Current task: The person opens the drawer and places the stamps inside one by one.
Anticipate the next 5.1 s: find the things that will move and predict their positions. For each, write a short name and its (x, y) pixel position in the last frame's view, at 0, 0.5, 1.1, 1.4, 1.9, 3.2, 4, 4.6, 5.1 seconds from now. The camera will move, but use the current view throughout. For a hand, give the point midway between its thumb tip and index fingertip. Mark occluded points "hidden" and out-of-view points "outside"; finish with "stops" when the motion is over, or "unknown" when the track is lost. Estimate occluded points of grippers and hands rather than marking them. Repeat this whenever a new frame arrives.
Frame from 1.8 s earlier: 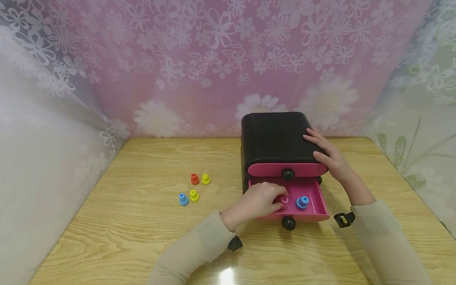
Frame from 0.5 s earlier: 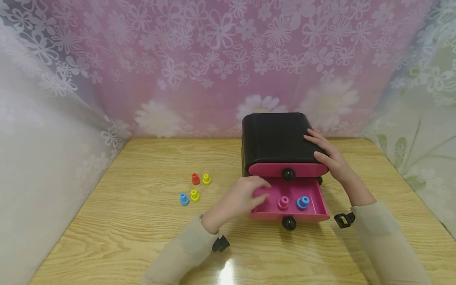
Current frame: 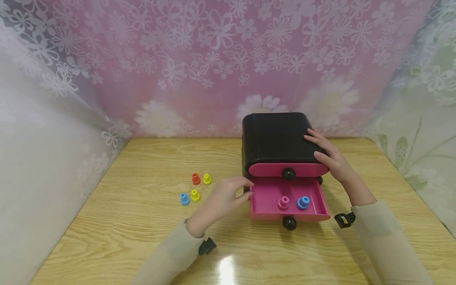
yellow stamp: (195, 196) (195, 196) (195, 196) (195, 196) (195, 196) (196, 195) (208, 189) (232, 188) (256, 191)
left hand: (258, 189) (233, 190) (213, 191) (209, 190) (205, 192) (202, 194) (213, 188) (237, 187) (261, 190)

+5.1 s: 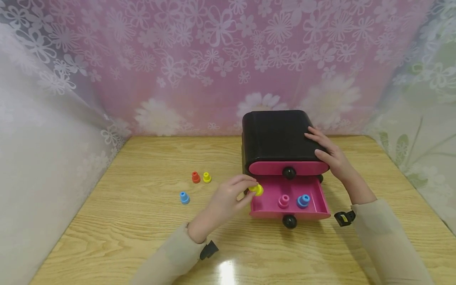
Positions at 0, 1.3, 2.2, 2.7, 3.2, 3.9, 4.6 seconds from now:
yellow stamp: (256, 190) (268, 198) stops
left hand: (261, 189) (274, 198) (273, 200) (273, 199) (280, 200) (306, 228) (301, 227)

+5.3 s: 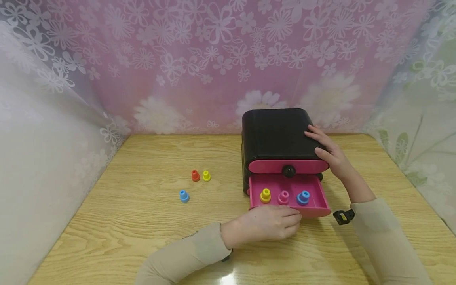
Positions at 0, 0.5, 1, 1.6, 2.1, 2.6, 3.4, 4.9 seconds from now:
pink stamp: (284, 197) (282, 189) (280, 180) hidden hidden hidden hidden hidden
yellow stamp: (265, 195) (264, 187) (263, 180) hidden hidden hidden hidden hidden
pink drawer with black knob: (289, 198) (288, 193) (287, 188) (286, 184) (286, 180) stops
pink drawer with black knob: hidden hidden hidden hidden (297, 192) (297, 192) (297, 192) (286, 198)
left hand: (299, 222) (295, 212) (294, 201) (292, 194) (292, 189) (292, 192) (286, 201) (288, 211)

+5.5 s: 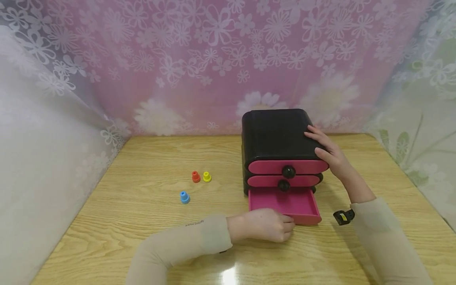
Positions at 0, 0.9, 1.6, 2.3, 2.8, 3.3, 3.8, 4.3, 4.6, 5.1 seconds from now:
left hand: (291, 229) (289, 233) (277, 220) (245, 199) (227, 187) (218, 175) (215, 174) stops

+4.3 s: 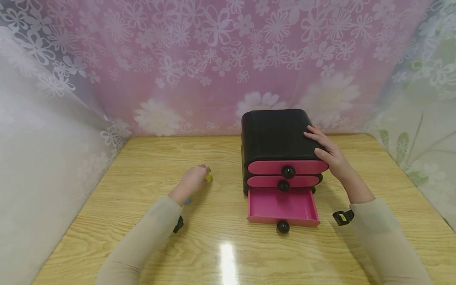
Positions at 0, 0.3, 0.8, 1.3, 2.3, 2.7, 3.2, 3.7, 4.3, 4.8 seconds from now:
yellow stamp: (208, 177) (208, 178) (208, 178) (211, 177) (236, 188) (246, 193) (263, 198) (278, 202) (289, 204) (296, 208)
left hand: (213, 177) (213, 177) (214, 177) (219, 177) (244, 188) (255, 192) (270, 198) (284, 201) (293, 204) (300, 208)

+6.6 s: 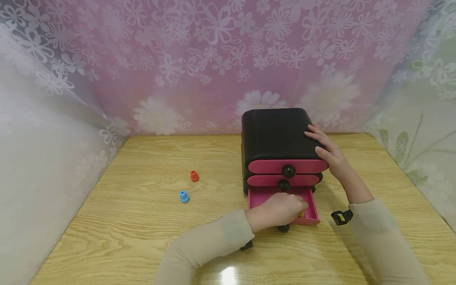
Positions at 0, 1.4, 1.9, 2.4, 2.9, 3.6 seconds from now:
left hand: (304, 212) (277, 201) (253, 205) (253, 211) (257, 214) (258, 217)

